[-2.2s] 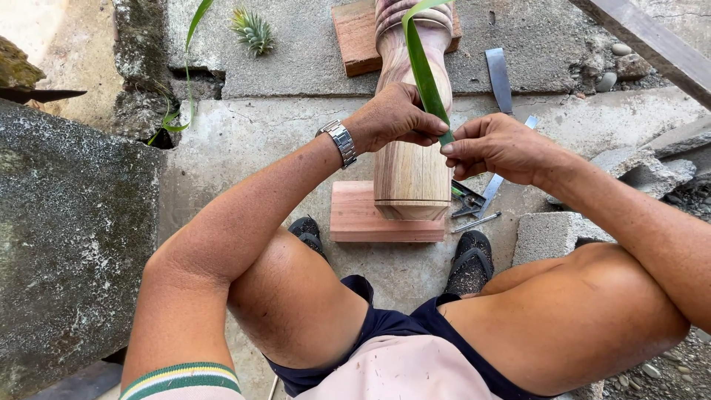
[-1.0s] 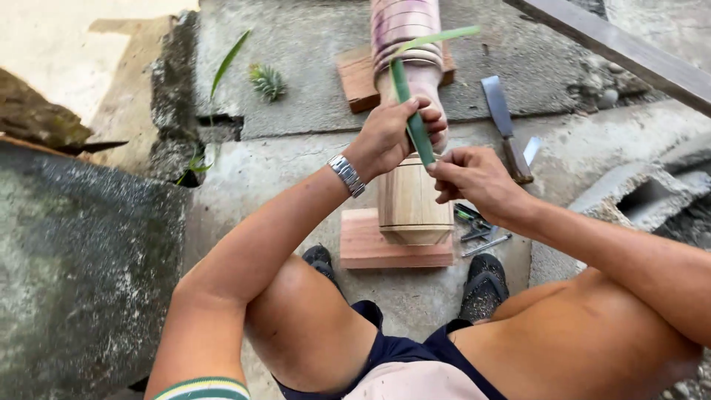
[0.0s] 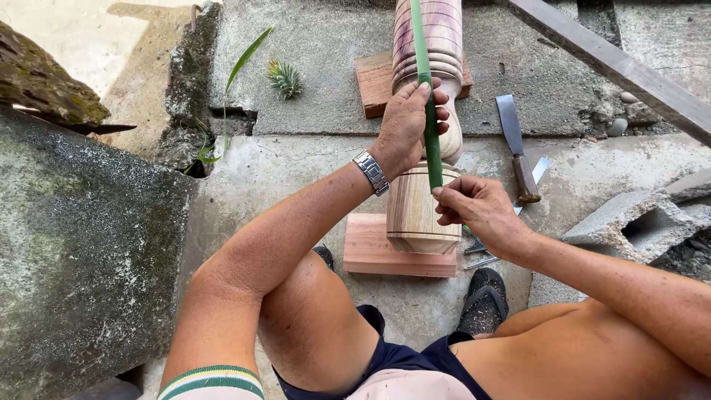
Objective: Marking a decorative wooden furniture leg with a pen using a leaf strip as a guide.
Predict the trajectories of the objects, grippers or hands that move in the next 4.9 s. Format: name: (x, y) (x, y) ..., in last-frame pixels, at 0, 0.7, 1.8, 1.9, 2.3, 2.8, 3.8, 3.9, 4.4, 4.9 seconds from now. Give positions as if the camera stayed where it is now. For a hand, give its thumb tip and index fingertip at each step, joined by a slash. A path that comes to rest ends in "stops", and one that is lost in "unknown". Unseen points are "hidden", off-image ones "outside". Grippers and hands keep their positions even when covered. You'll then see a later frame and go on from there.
long green leaf strip: (424, 76) (476, 128) (471, 144) (472, 145) (455, 178) (440, 159) (431, 163) (430, 162) (435, 156) (432, 154)
left hand: (425, 83)/(439, 83) (465, 139)/(476, 149) (470, 138)/(487, 137) (468, 135)/(486, 137) (465, 131)/(483, 148) (447, 110)/(462, 116) (424, 92)/(437, 106) (424, 94)/(438, 106) (430, 94)/(447, 98) (431, 88)/(447, 99)
right hand: (440, 188)/(437, 199) (483, 138)/(477, 131) (479, 145)/(476, 131) (480, 146)/(477, 131) (480, 145)/(472, 132) (468, 151)/(455, 157) (431, 190)/(423, 211) stops

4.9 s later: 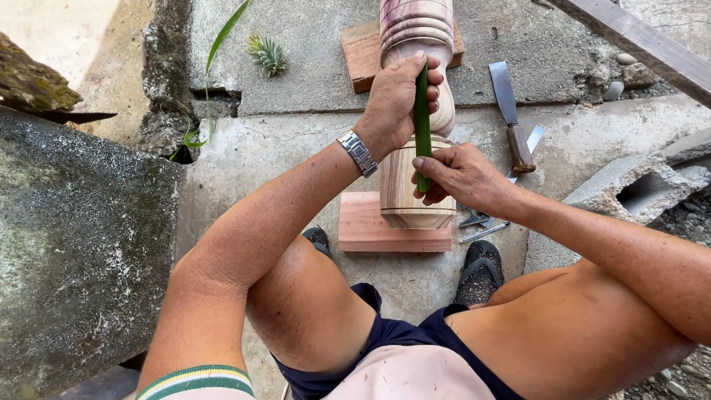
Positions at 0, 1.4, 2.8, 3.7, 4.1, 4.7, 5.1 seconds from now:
long green leaf strip: (422, 124) (407, 107) (408, 102) (420, 101) (413, 98) (388, 61) (391, 58)
left hand: (420, 53)/(437, 64) (395, 28)/(409, 40) (381, 33)/(402, 35) (400, 59)/(413, 28) (397, 54)/(402, 43) (400, 57)/(404, 54) (405, 59)/(409, 50)
right hand: (419, 161)/(416, 183) (421, 186)/(413, 172) (434, 164)/(420, 153) (443, 150)/(431, 146) (446, 145)/(433, 145) (448, 138)/(440, 160) (446, 144)/(433, 155)

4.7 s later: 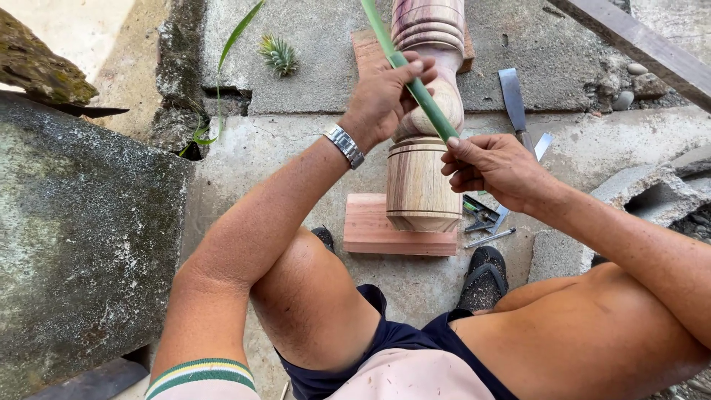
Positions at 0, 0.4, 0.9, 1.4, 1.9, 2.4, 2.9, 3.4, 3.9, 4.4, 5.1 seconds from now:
long green leaf strip: (400, 62) (403, 59) (405, 63) (440, 150) (469, 134) (464, 146) (462, 147) (466, 145) (470, 144) (473, 146) (480, 152)
left hand: (412, 58)/(417, 56) (417, 61)/(421, 52) (421, 69)/(424, 70) (464, 151)/(459, 144) (464, 142)/(464, 135) (455, 157)/(450, 154) (450, 159)/(450, 156) (465, 156)/(459, 153) (464, 151)/(458, 154) (468, 154)/(458, 153) (465, 165)/(466, 160)
right hand: (457, 140)/(449, 162) (455, 146)/(442, 156) (464, 140)/(456, 156) (480, 141)/(481, 138) (486, 141)/(475, 129) (480, 151)/(477, 142) (480, 151)/(480, 143) (482, 150)/(480, 142) (493, 151)/(488, 142) (490, 151)/(489, 142) (493, 158)/(495, 154)

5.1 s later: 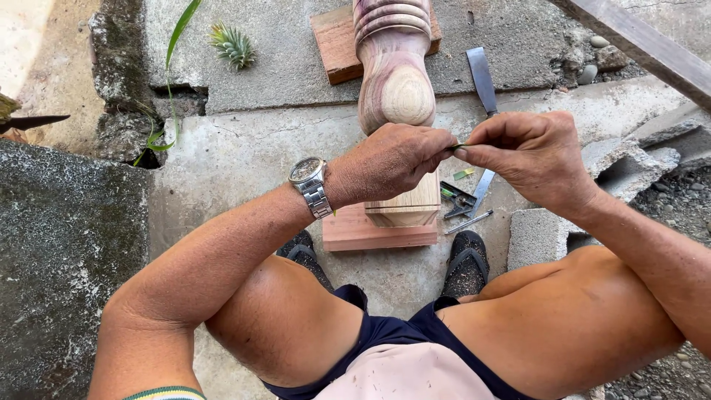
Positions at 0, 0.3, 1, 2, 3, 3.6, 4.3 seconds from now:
long green leaf strip: (453, 147) (448, 139) (450, 140) (450, 137) (415, 154) (429, 171) (421, 140)
left hand: (438, 162)/(439, 156) (443, 149)/(445, 147) (445, 147)/(443, 151) (448, 146)/(451, 150) (425, 151)/(432, 156) (427, 194)/(430, 188) (408, 149)/(410, 152)
right hand: (467, 153)/(469, 147) (467, 158)/(468, 138) (462, 148)/(467, 140) (463, 144)/(462, 134) (502, 118)/(496, 115) (503, 119)/(499, 114) (539, 84)/(538, 84)

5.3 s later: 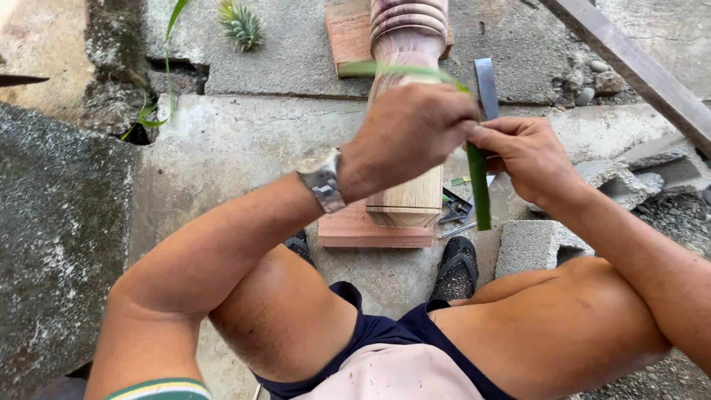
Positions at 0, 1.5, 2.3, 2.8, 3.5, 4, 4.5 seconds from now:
long green leaf strip: (467, 98) (485, 89) (482, 123) (476, 144) (444, 140) (434, 116) (433, 118)
left hand: (474, 123)/(470, 116) (476, 97)/(484, 102) (482, 105)/(494, 112) (479, 116)/(493, 122) (465, 84)/(473, 96) (431, 50)/(442, 56) (419, 46)/(425, 63)
right hand: (470, 139)/(464, 144) (493, 107)/(488, 88) (493, 117)/(494, 102) (492, 131)/(494, 113) (484, 120)/(468, 107) (434, 162)/(429, 174) (439, 161)/(437, 173)

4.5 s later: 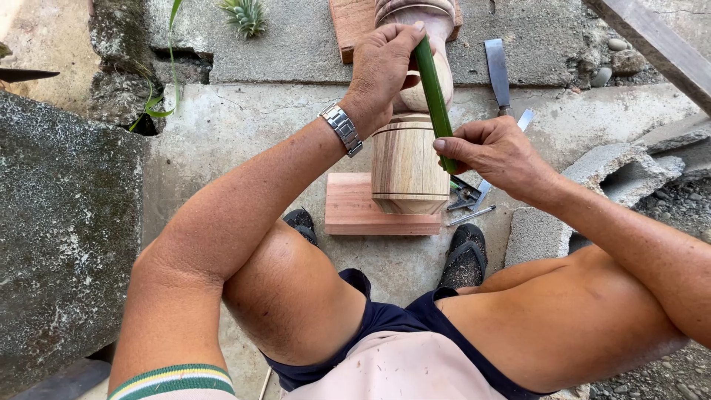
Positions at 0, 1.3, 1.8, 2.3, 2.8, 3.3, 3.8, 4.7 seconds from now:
long green leaf strip: (434, 100) (417, 64) (361, 103) (362, 112) (367, 106) (382, 130) (365, 127) (412, 134)
slim silver pen: (470, 216) (470, 216) (470, 216) (470, 216) (457, 205) (451, 201) (457, 198) (459, 118)
left hand: (418, 26)/(425, 44) (378, 8)/(382, 17) (334, 40)/(338, 50) (331, 48)/(336, 60) (350, 48)/(354, 58) (358, 79)/(368, 79) (342, 75)/(355, 75) (423, 91)/(427, 82)
right hand: (441, 144)/(439, 157) (447, 108)/(455, 123) unknown

